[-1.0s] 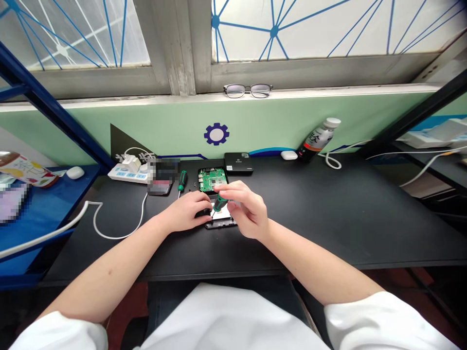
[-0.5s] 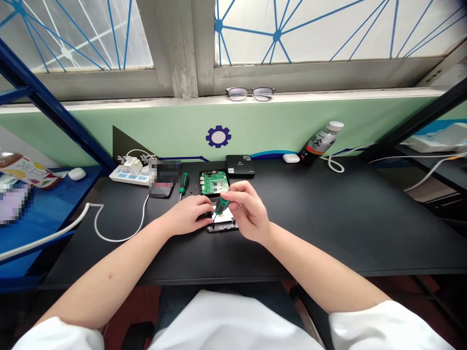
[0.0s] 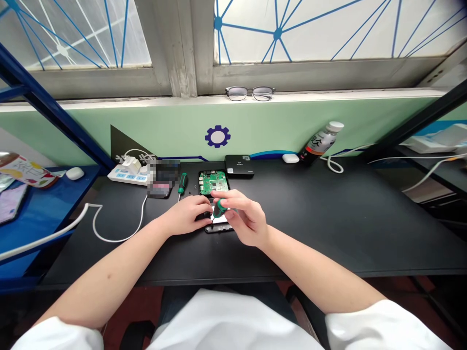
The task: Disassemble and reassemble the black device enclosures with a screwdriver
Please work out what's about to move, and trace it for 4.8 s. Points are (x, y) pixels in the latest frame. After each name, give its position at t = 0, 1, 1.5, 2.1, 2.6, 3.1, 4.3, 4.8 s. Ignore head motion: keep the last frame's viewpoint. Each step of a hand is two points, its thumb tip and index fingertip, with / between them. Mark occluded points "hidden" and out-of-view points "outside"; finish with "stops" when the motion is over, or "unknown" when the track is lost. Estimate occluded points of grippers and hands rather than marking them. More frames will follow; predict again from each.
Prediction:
green and black screwdriver: (219, 208) (226, 210) (218, 210) (218, 191) (218, 190) (229, 182) (232, 181) (228, 191)
left hand: (211, 219)/(214, 215) (207, 215)/(211, 217) (210, 217)/(213, 216) (180, 187)/(187, 185) (182, 188)/(189, 186) (196, 195)/(200, 190) (194, 191)/(199, 192) (199, 198)/(204, 197)
right hand: (228, 215)/(221, 208) (218, 218)/(221, 202) (216, 219)/(218, 205) (221, 197)/(227, 189) (221, 195)/(227, 187) (233, 186)/(243, 179) (236, 186)/(246, 178) (232, 199)/(240, 188)

